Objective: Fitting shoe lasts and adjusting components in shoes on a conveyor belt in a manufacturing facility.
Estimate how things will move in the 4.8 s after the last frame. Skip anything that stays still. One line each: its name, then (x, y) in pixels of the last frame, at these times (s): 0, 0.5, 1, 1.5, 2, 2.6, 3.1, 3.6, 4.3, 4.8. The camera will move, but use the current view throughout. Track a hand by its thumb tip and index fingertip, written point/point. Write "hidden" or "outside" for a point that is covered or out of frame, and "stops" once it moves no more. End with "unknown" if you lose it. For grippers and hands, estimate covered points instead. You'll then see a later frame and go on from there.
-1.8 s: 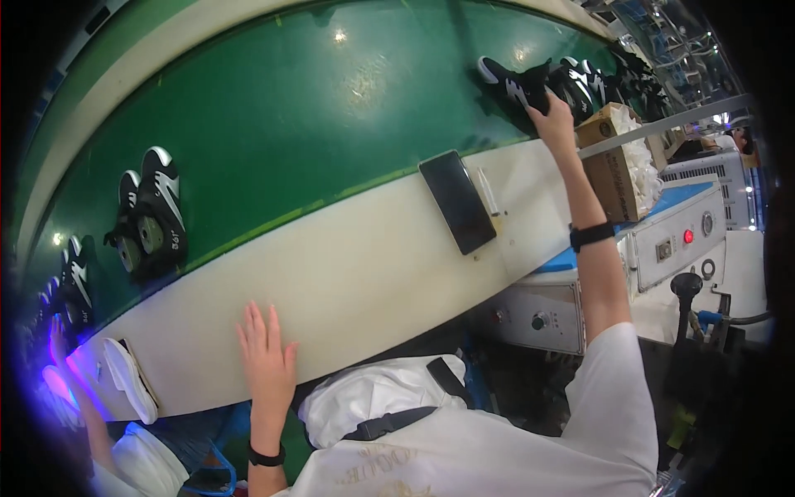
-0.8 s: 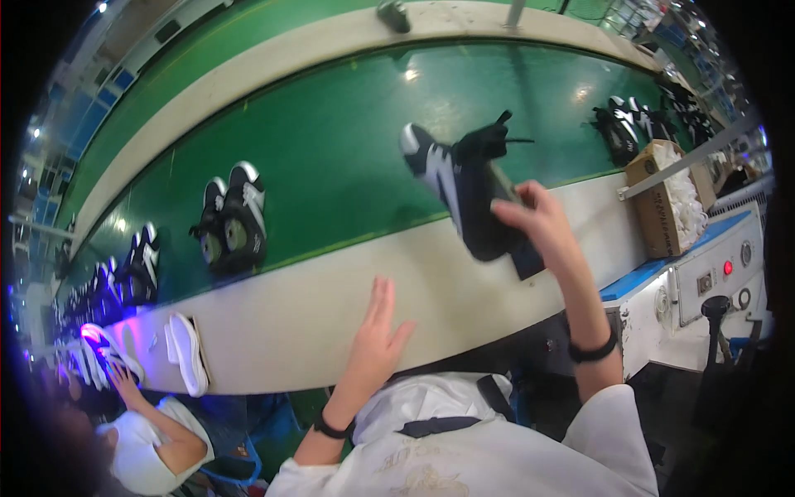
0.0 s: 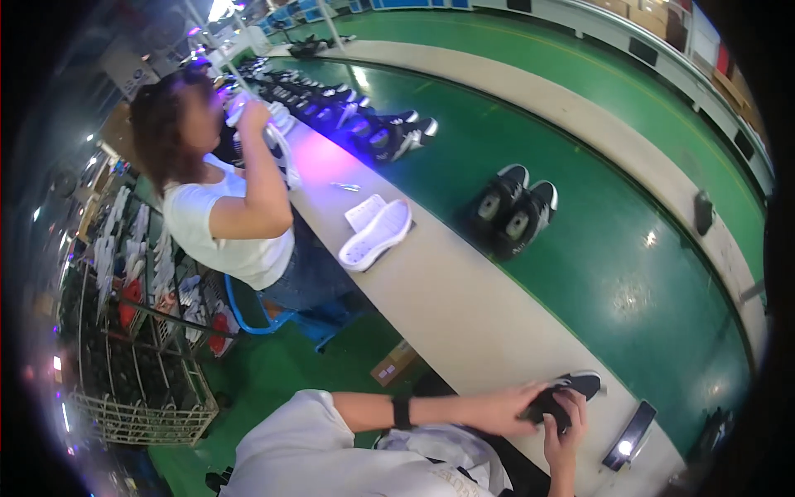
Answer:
black and white sneaker with green last: (559, 398) (543, 403) (551, 396) (531, 398) (532, 385) (526, 368) (437, 302) (428, 301) (429, 303) (467, 319)
black and white sneaker with green last: (713, 432) (713, 432) (713, 432) (713, 432) (713, 432) (713, 432) (713, 432) (711, 426) (703, 378) (637, 382)
left hand: (535, 420)/(546, 382) (530, 415)/(547, 391) (516, 398)/(518, 394) (481, 427)/(484, 434) (517, 386)/(534, 367) (509, 337)/(513, 330) (420, 305)/(413, 291) (413, 312)/(388, 290) (415, 310)/(400, 292) (516, 406)/(537, 363)
right hand: (546, 418)/(556, 402) (548, 410)/(553, 401) (529, 433)/(553, 382) (527, 420)/(542, 386) (573, 377)/(590, 358) (511, 368)/(522, 361) (692, 395)/(696, 402) (685, 434)/(705, 440) (691, 379)/(688, 391) (624, 408)/(618, 408)

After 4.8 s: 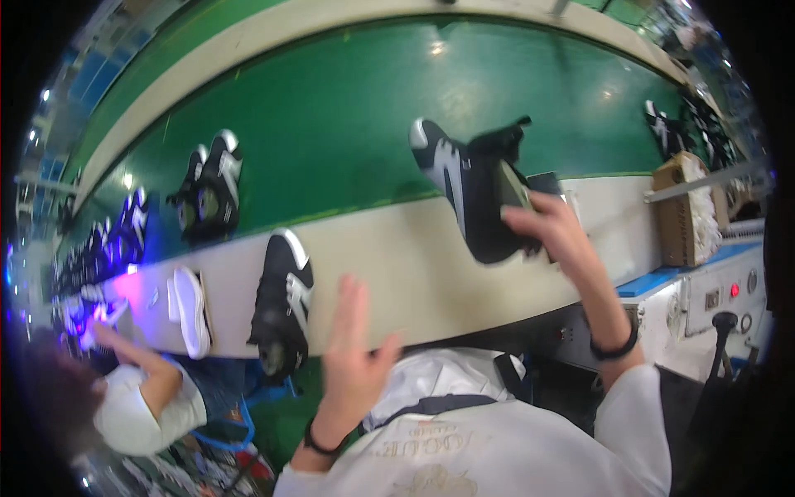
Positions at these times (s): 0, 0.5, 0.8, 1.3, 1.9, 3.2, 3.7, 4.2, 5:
black and white sneaker with green last: (475, 193) (409, 292) (410, 291) (429, 274) (418, 282) (404, 280) (420, 272) (403, 285) (270, 312)
left hand: (383, 330)/(351, 284) (404, 306)/(396, 281) (349, 278)/(366, 276) (401, 346)/(395, 303) (368, 285)/(366, 281) (402, 287)/(376, 268) (386, 251)/(371, 247) (327, 344)/(311, 328) (256, 383)/(239, 366)
right hand: (502, 215)/(501, 217) (434, 314)/(426, 272) (418, 326)/(408, 294) (390, 312)/(387, 325) (399, 334)/(396, 295) (420, 244)/(409, 237) (399, 280)/(394, 269) (422, 315)/(416, 261) (418, 197)/(425, 152)

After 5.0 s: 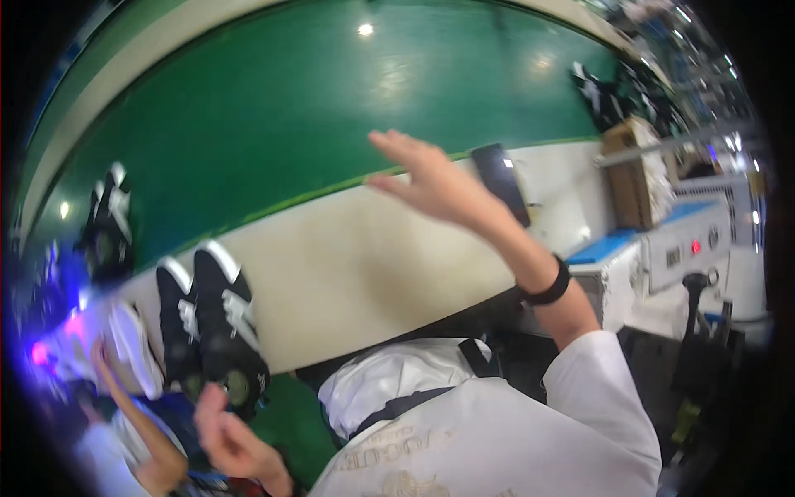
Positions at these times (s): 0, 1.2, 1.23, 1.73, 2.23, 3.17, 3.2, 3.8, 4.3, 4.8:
black and white sneaker with green last: (596, 97) (602, 104) (603, 103) (602, 105) (587, 86) (441, 99) (437, 98) (396, 86) stops
left hand: (232, 406)/(211, 391) (347, 372)/(329, 319) (348, 371)/(329, 319) unknown
right hand: (377, 183)/(383, 135) (611, 118)/(626, 138) (611, 119)/(626, 138) (611, 126)/(623, 144) (590, 88)/(601, 103) (455, 86)/(465, 87) (448, 88)/(458, 89) (489, 328)/(498, 315) (445, 326)/(446, 305) (437, 194)/(438, 157)

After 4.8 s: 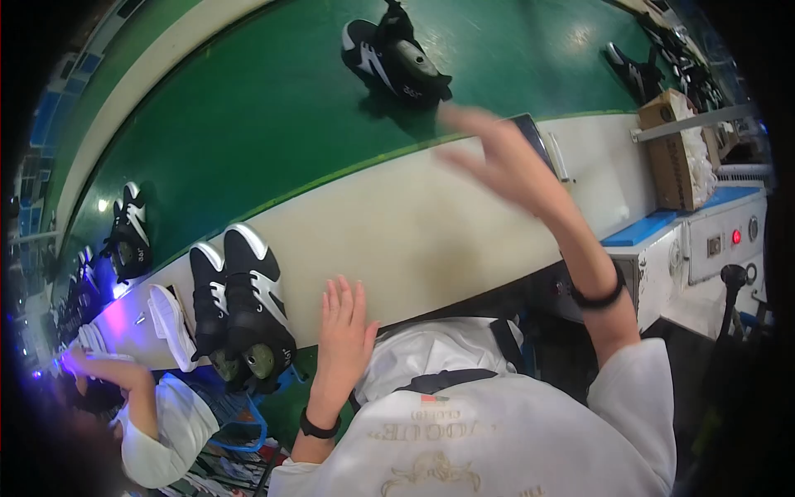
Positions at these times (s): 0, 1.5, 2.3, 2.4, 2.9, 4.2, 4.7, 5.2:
black and white sneaker with green last: (257, 304) (257, 304) (257, 304) (257, 304) (257, 304) (257, 304) (257, 304) (270, 279)
black and white sneaker with green last: (395, 62) (402, 257) (397, 257) (393, 257) (402, 265) (428, 265) (408, 271) (372, 294)
left hand: (373, 324)/(356, 284) (416, 328)/(391, 276) (368, 297)/(368, 269) (357, 288)/(359, 270) (377, 349)/(384, 338) (410, 306)/(397, 294) (405, 313)/(393, 297) (385, 330)/(361, 318)
right hand: (439, 168)/(440, 130) (390, 333)/(362, 292) (376, 296)/(363, 272) (377, 300)/(365, 274) (402, 309)/(367, 279) (384, 263)/(396, 251) (320, 267)/(324, 249) (246, 255)/(248, 252)

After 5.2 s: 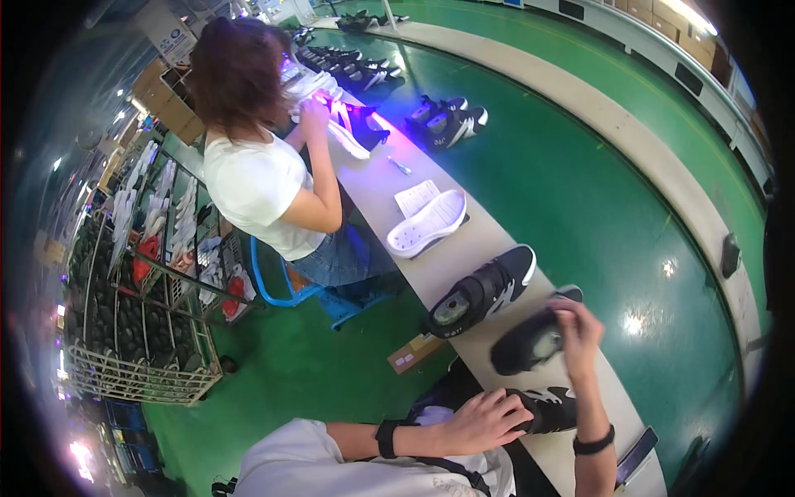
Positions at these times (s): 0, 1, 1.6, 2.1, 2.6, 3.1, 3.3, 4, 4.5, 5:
black and white sneaker with green last: (537, 333) (573, 319) (577, 227) stops
black and white sneaker with green last: (537, 411) (581, 356) (595, 263) stops
black and white sneaker with green last: (693, 477) (693, 477) (693, 477) (685, 467) (690, 427) (691, 415) (677, 405) (572, 405) (573, 404) (559, 404)
left hand: (517, 433)/(528, 414) (561, 365)/(591, 328) (513, 400)/(547, 361) (486, 422)/(524, 375) unknown
right hand: (561, 314)/(558, 311) (586, 383)/(610, 359) (703, 433)/(706, 442) (698, 466)/(697, 470) (704, 422)/(706, 425) (695, 412)/(695, 410) (679, 409)/(680, 399) (536, 419)/(555, 404) (527, 411)/(541, 403) (530, 428)/(560, 415)

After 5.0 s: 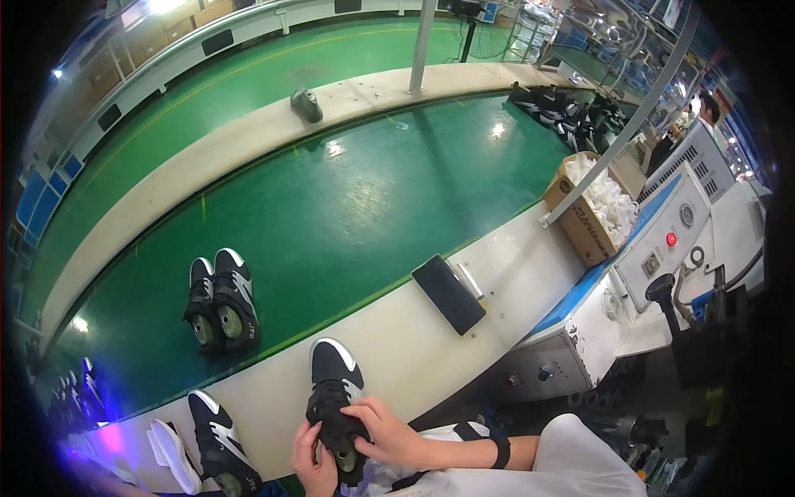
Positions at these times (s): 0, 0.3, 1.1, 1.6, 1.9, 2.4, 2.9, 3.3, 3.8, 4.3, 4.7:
black and white sneaker with green last: (221, 444) (221, 444) (221, 444) (221, 444) (221, 444) (216, 439) (214, 439) (208, 434) stops
black and white sneaker with green last: (337, 404) (337, 400) (308, 410) (329, 381) (324, 391) (253, 429) (243, 440) stops
left hand: (323, 445)/(314, 426) (324, 447)/(318, 427) (309, 425)/(289, 417) (302, 379)/(295, 374) (325, 401)/(307, 390) (232, 465)/(201, 457) (230, 466)/(203, 459) stops
right hand: (356, 437)/(344, 411) (362, 438)/(354, 430) (313, 414)/(299, 413) (313, 394)/(312, 387) (381, 403)/(360, 375) (285, 459)/(254, 430) (325, 437)/(300, 414) (380, 396)/(360, 369) (379, 400)/(362, 370) (381, 401)/(366, 369) (377, 410)/(364, 375)

